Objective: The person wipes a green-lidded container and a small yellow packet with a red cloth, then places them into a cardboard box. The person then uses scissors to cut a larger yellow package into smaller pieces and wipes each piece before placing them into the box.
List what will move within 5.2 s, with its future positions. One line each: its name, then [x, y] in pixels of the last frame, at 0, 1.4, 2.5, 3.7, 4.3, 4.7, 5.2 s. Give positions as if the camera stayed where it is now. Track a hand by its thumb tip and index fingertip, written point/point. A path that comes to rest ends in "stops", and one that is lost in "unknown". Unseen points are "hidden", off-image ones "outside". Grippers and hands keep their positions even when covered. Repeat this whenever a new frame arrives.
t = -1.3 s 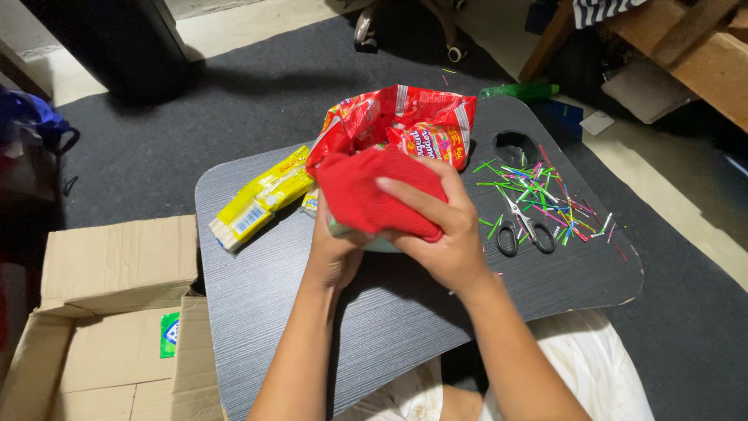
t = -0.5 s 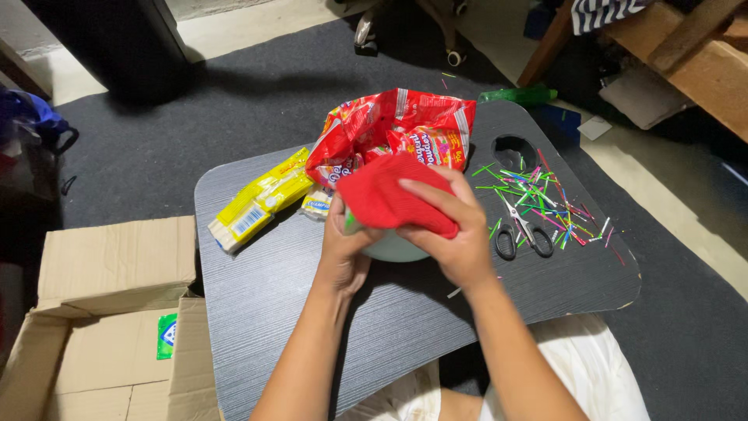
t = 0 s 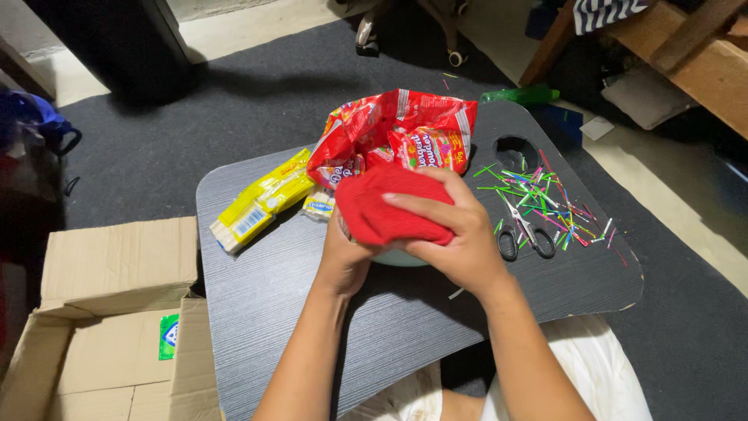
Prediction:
round green-lidded container: [395, 243] [383, 231] [373, 216] [392, 216] [363, 175] [369, 191] [376, 211]
red cloth: [393, 205] [385, 198] [391, 187] [411, 168] [371, 206] [397, 178] [406, 181]
left hand: [393, 244]/[370, 176] [375, 237]/[356, 179] [372, 231]/[362, 181] [333, 203]/[375, 177] [341, 204]/[371, 184] [355, 203]/[378, 183] [352, 205]/[380, 183]
right hand: [402, 247]/[393, 194] [394, 244]/[391, 187] [384, 230]/[402, 174] [429, 188]/[429, 163] [370, 281]/[347, 241] [365, 232]/[374, 164] [390, 235]/[391, 169]

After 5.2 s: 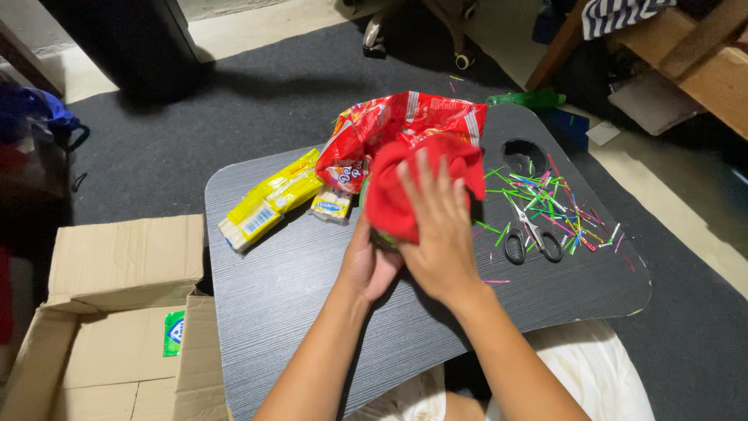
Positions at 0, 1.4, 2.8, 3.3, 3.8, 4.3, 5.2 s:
round green-lidded container: [388, 210] [397, 207] [413, 198] [397, 177] [402, 200] [416, 201] [429, 208]
red cloth: [421, 181] [419, 186] [471, 225] [418, 178] [422, 176] [430, 185] [468, 181]
left hand: [365, 204]/[392, 183] [367, 203]/[404, 185] [390, 214]/[382, 178] [384, 211]/[375, 179] [382, 215]/[371, 177] [396, 215]/[385, 183] [401, 220]/[387, 180]
right hand: [402, 235]/[407, 169] [410, 229]/[426, 166] [460, 200]/[458, 186] [387, 239]/[392, 193] [401, 235]/[401, 207] [418, 242]/[418, 214] [476, 193]/[481, 170]

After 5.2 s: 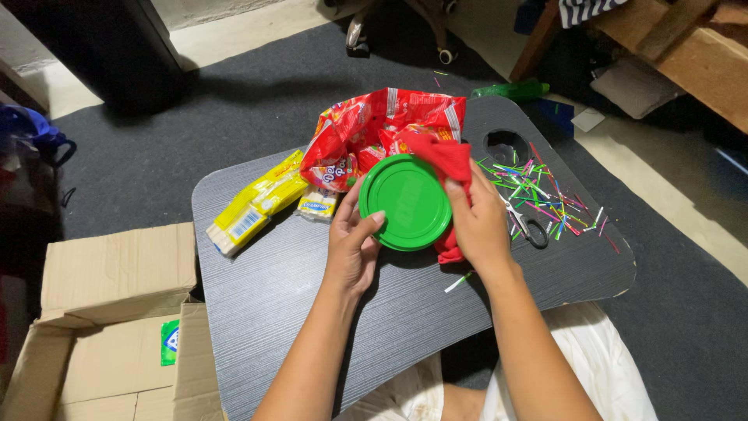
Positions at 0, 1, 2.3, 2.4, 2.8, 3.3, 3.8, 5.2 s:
round green-lidded container: [406, 202] [301, 225] [130, 339] [133, 335] [150, 340] stops
red cloth: [451, 175] [498, 189] stops
green Joy sachet: [169, 343] [169, 343] [169, 343] [169, 343] [171, 332] [176, 323] [153, 337] [153, 337]
left hand: [381, 217]/[367, 179] [238, 261]/[224, 222] [104, 378]/[80, 384] [103, 376]/[83, 379] [174, 347]/[162, 362] [175, 340]/[170, 343] [85, 365]/[70, 386] [258, 231]/[216, 196]
right hand: [454, 185]/[457, 162] [318, 225]/[302, 207] [112, 326]/[105, 311] [112, 326]/[103, 312] [117, 329]/[106, 317] [122, 333]/[110, 326] [126, 335]/[115, 330] [294, 215]/[290, 186]

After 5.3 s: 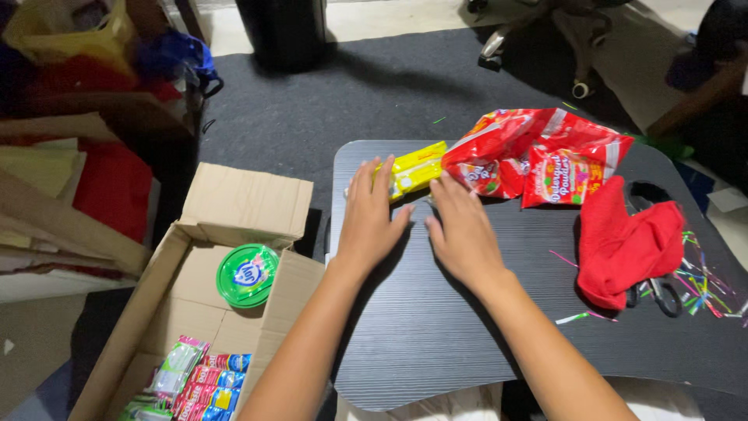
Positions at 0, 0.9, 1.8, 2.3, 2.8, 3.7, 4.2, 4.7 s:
red cloth: [625, 242] [625, 242] [738, 235] [519, 308] [563, 265] [503, 293] [502, 278] [508, 269]
small yellow and white packet: [438, 204] [482, 289] [516, 258] [496, 237] [494, 241] [531, 230] [529, 236] [525, 249]
long yellow package: [406, 172] [416, 246] [397, 253] stops
left hand: [410, 209]/[389, 158] [415, 278]/[408, 228] [478, 237]/[516, 224] [468, 222]/[497, 208] [470, 229]/[495, 208] [498, 225]/[530, 208] [512, 222]/[543, 209] [514, 226]/[542, 218]
right hand: [428, 221]/[436, 184] [475, 337]/[468, 307] outside [515, 329]/[508, 288] [586, 259]/[581, 227] [523, 282]/[515, 250] [544, 260]/[548, 236] [558, 249]/[562, 226]

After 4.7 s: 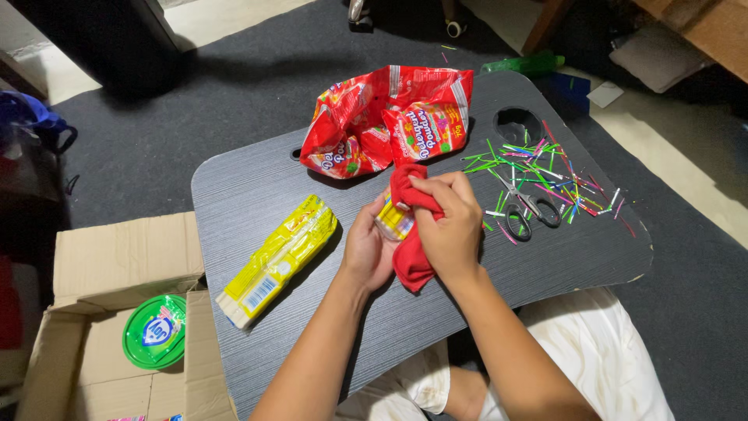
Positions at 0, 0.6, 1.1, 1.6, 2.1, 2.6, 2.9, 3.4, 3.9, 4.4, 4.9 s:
red cloth: [415, 228] [411, 257] [419, 254] [453, 241] [417, 216] [410, 220] [422, 212] [411, 226] [418, 226] [420, 223] [442, 223]
small yellow and white packet: [395, 214] [399, 198] [396, 194] [390, 202] [381, 194] [380, 183] [373, 187] [375, 182] [377, 181] [386, 185] [397, 198]
left hand: [380, 195]/[407, 176] [372, 198]/[401, 171] [369, 196]/[397, 169] [405, 215]/[396, 176] [341, 190]/[385, 170] [353, 189]/[391, 170] [356, 196]/[382, 176] [365, 199]/[385, 175] [357, 196]/[384, 175] [365, 196]/[402, 179] [382, 203]/[401, 179]
right hand: [420, 205]/[414, 182] [397, 247]/[386, 225] [400, 244]/[394, 216] [460, 221]/[458, 197] [401, 244]/[379, 222] [404, 241]/[374, 209] [393, 217]/[399, 174] [366, 243]/[375, 192] [375, 234]/[392, 183] [393, 212]/[424, 168] [450, 163]/[435, 159]

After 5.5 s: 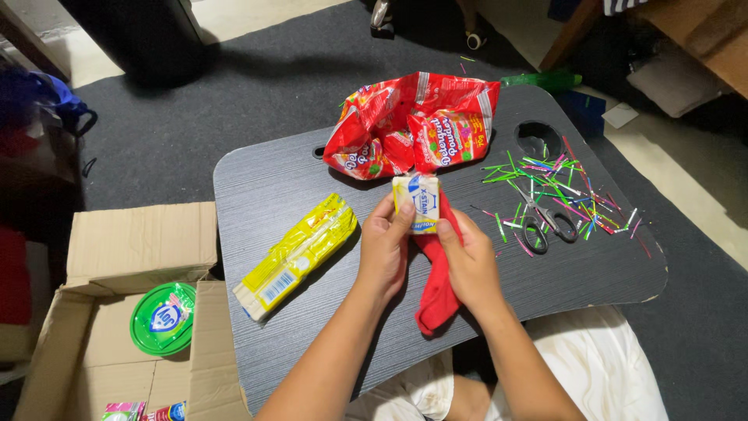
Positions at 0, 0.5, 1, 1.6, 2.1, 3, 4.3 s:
red cloth: [439, 271] [466, 257] [433, 231] stops
small yellow and white packet: [416, 203] [408, 205] [138, 296] [187, 359] [195, 355] [156, 375] [168, 374]
open cardboard box: [131, 339] [131, 339] [131, 339] [131, 339] [131, 339] outside outside
left hand: [409, 203]/[417, 188] [400, 200]/[402, 189] [127, 311]/[120, 299] [188, 366]/[170, 366] [190, 365]/[180, 363] [193, 399]/[187, 396] [204, 375]/[159, 368]
right hand: [439, 220]/[429, 206] [433, 247]/[448, 210] [337, 262]/[329, 243] [211, 335]/[196, 318] [164, 364]/[146, 352] [202, 376]/[170, 378] [190, 380]/[173, 381]

